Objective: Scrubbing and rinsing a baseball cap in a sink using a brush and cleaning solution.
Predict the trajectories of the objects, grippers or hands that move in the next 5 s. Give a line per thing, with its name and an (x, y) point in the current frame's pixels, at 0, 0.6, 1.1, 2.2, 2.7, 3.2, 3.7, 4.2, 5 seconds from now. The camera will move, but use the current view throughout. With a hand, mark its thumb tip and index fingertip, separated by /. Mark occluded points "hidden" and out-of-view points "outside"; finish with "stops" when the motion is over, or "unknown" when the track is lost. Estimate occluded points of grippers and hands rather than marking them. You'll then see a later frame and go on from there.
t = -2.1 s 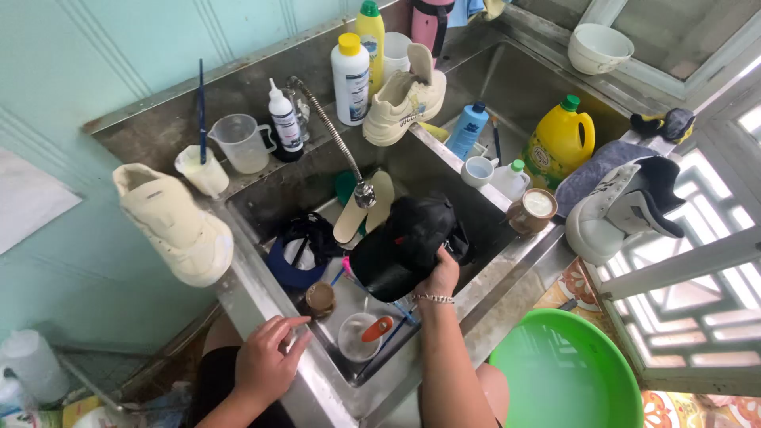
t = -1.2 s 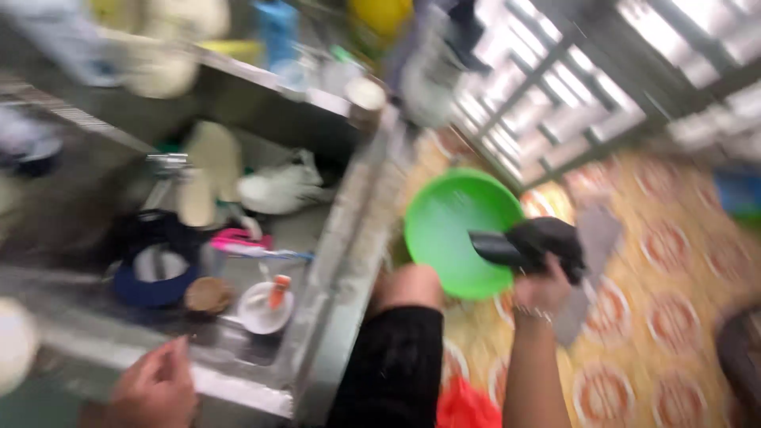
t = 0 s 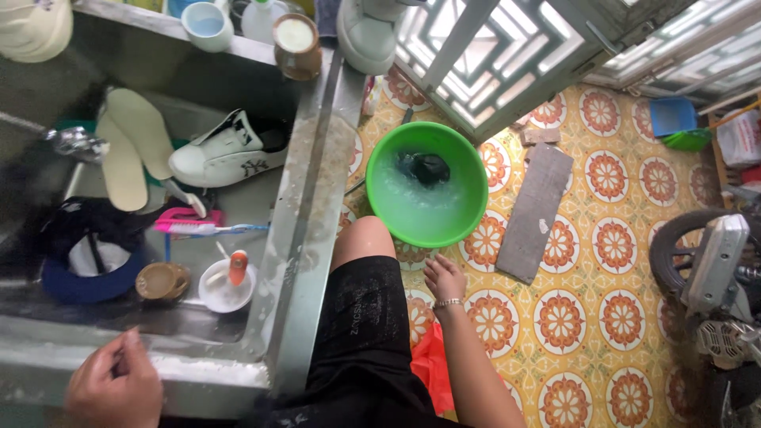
left hand: (132, 344)/(131, 351) (130, 336)/(131, 339) (115, 335)/(117, 337) (131, 333)/(134, 333) (152, 315)/(150, 318) (140, 330)/(141, 330) (135, 341)/(136, 341) (118, 341)/(121, 342) (113, 335)/(116, 338)
right hand: (434, 262)/(434, 255) (247, 217)/(240, 211) (223, 262)/(237, 243) (233, 282)/(241, 273) (248, 285)/(241, 277) (228, 271)/(223, 261) (230, 284)/(227, 275) (203, 280)/(200, 270) (179, 286)/(174, 274)

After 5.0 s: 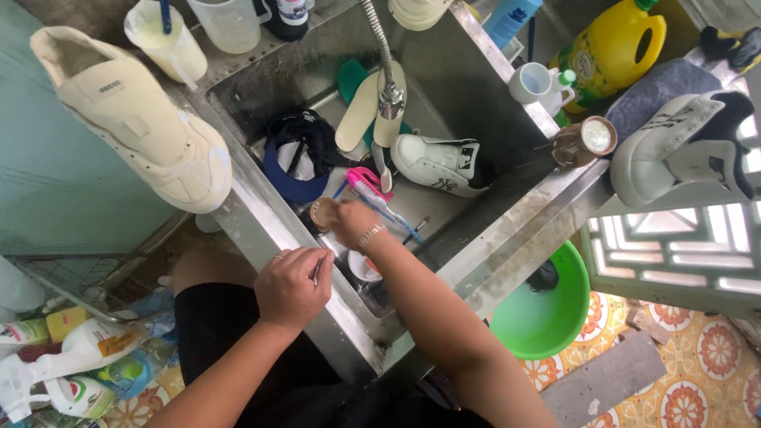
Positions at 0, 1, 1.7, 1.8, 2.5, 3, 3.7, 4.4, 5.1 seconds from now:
navy Nike baseball cap: (300, 155) (362, 164) (342, 225) (345, 236) (344, 255) (356, 258) (375, 290) (382, 285) (386, 292)
orange and white scrub brush: (382, 271) (382, 271) hidden hidden hidden (453, 287) (430, 321) (405, 371) (459, 337)
left hand: (330, 255)/(326, 257) (344, 268)/(340, 264) (334, 280)/(338, 212) (334, 292)/(337, 213) (260, 266)/(309, 284) (319, 302)/(332, 292) (345, 302)/(382, 286) (355, 325)/(391, 304) (368, 336)/(392, 299)
right hand: (334, 227)/(334, 215) (407, 196)/(418, 171) (370, 282)/(377, 254) (369, 285)/(371, 253) (361, 259)/(361, 237) (460, 305)/(458, 287) (421, 319)/(432, 310) (402, 371)/(412, 365) (445, 330)/(458, 322)

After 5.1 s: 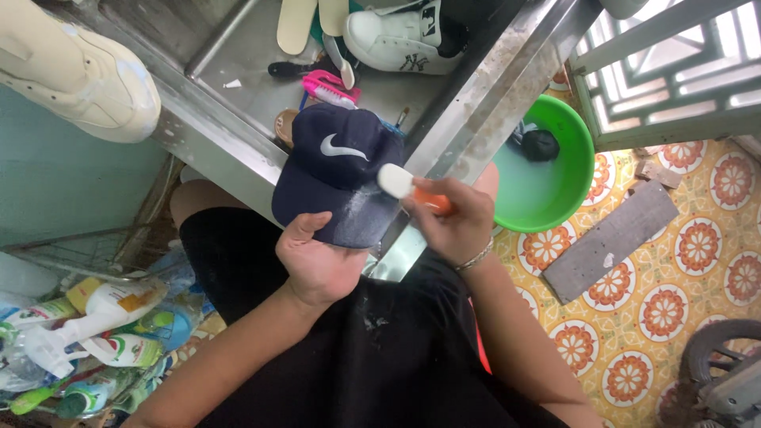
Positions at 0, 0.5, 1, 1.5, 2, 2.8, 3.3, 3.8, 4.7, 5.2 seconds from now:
navy Nike baseball cap: (339, 174) (333, 175) (332, 171) (340, 180) (336, 172) (319, 153) (325, 159) (320, 162) (340, 178) (334, 161)
orange and white scrub brush: (414, 191) (385, 221) (358, 226) (391, 189) (402, 192) (363, 231) (372, 201) (397, 191) (407, 190) (346, 197)
left hand: (322, 214)/(343, 176) (311, 204)/(343, 173) (312, 196)/(351, 202) (298, 194)/(362, 171) (271, 193)/(336, 159) (276, 184)/(372, 196) (289, 188)/(365, 174) (276, 190)/(321, 156) (361, 232)/(355, 174) (375, 227)/(379, 207)
right hand: (407, 197)/(420, 186) (382, 232)/(394, 218) (370, 234)/(373, 226) (387, 201)/(397, 193) (401, 201)/(408, 188) (359, 245)/(369, 222) (370, 217)/(382, 200) (390, 198)/(405, 188) (400, 199)/(412, 181) (344, 212)/(353, 191)

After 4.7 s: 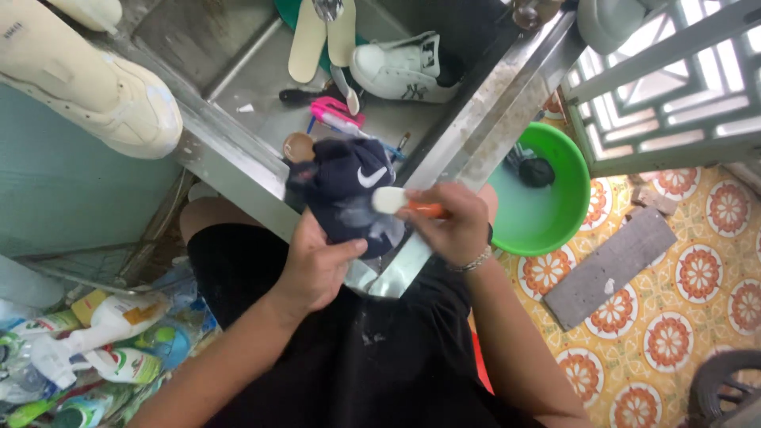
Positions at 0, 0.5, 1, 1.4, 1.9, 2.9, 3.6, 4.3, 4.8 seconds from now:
navy Nike baseball cap: (345, 193) (340, 177) (347, 193) (353, 196) (353, 170) (319, 156) (265, 173) (295, 176) (313, 176)
orange and white scrub brush: (408, 204) (351, 210) (407, 206) (399, 210) (373, 223) (408, 191) (413, 178) (418, 167) (303, 178)
left hand: (364, 244)/(360, 189) (377, 240)/(382, 221) (376, 241)/(374, 201) (387, 251)/(390, 215) (372, 242)/(374, 218) (303, 186)/(329, 155) (175, 164)/(234, 127) (292, 221)/(301, 178) (312, 229)/(321, 187)
right hand: (401, 213)/(413, 196) (349, 224)/(357, 204) (398, 217)/(410, 197) (390, 217)/(406, 199) (368, 234)/(383, 217) (397, 196)/(415, 188) (337, 199)/(339, 187) (414, 180)/(420, 159) (310, 195)/(310, 166)

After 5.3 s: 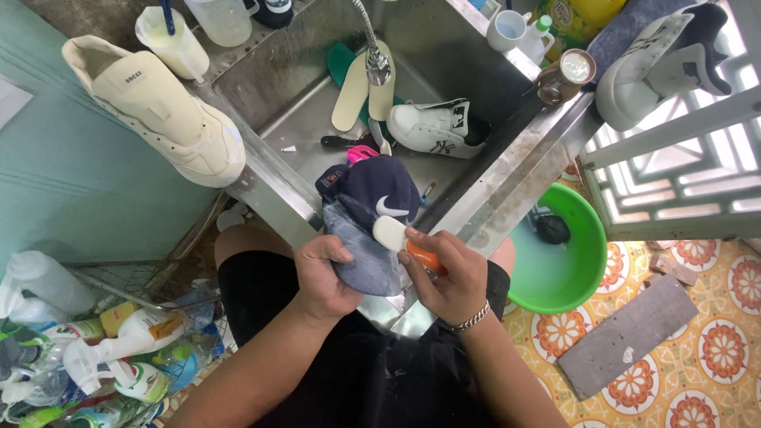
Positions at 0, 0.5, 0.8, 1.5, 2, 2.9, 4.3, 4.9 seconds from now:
navy Nike baseball cap: (367, 221) (371, 213) (371, 219) (366, 220) (360, 208) (350, 197) (366, 214) (362, 215)
orange and white scrub brush: (407, 244) (450, 226) (407, 223) (458, 235) (466, 222) (436, 246) (425, 222) (409, 239)
left hand: (343, 251)/(368, 209) (349, 247)/(375, 215) (342, 249)/(380, 212) (313, 251)/(352, 209) (242, 222)/(336, 189) (277, 218)/(337, 182) (355, 205)/(402, 196) (340, 211)/(395, 232)
right hand: (402, 255)/(410, 232) (475, 232)/(425, 219) (430, 221)/(394, 195) (479, 238)/(444, 225) (490, 226)/(424, 217) (440, 267)/(419, 229) (419, 239)/(428, 217) (399, 263)/(413, 245)

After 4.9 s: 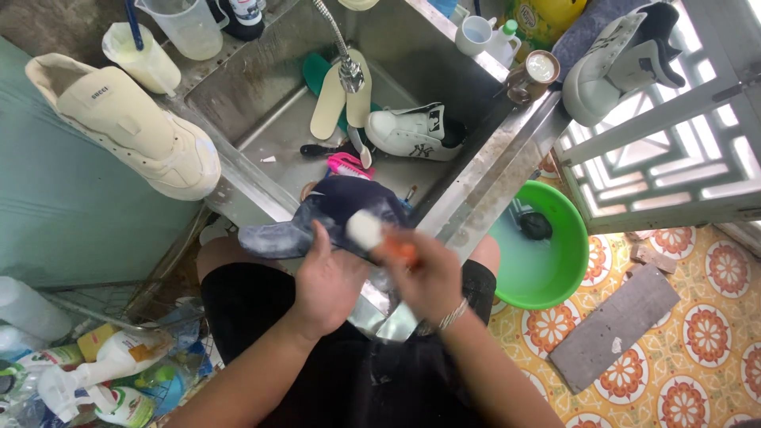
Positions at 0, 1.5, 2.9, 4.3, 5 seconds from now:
navy Nike baseball cap: (333, 219) (320, 188) (348, 213) (354, 203) (354, 213)
orange and white scrub brush: (380, 239) hidden (401, 222) (368, 260) (402, 235)
left hand: (311, 216)/(367, 233) (285, 174)/(321, 160) (323, 208)/(373, 197) (313, 202)/(373, 199) (325, 203)/(378, 198)
right hand: (373, 263)/(385, 244) (365, 236)/(365, 230) (388, 239)/(396, 224) (384, 260)/(388, 245) (397, 246)/(408, 234)

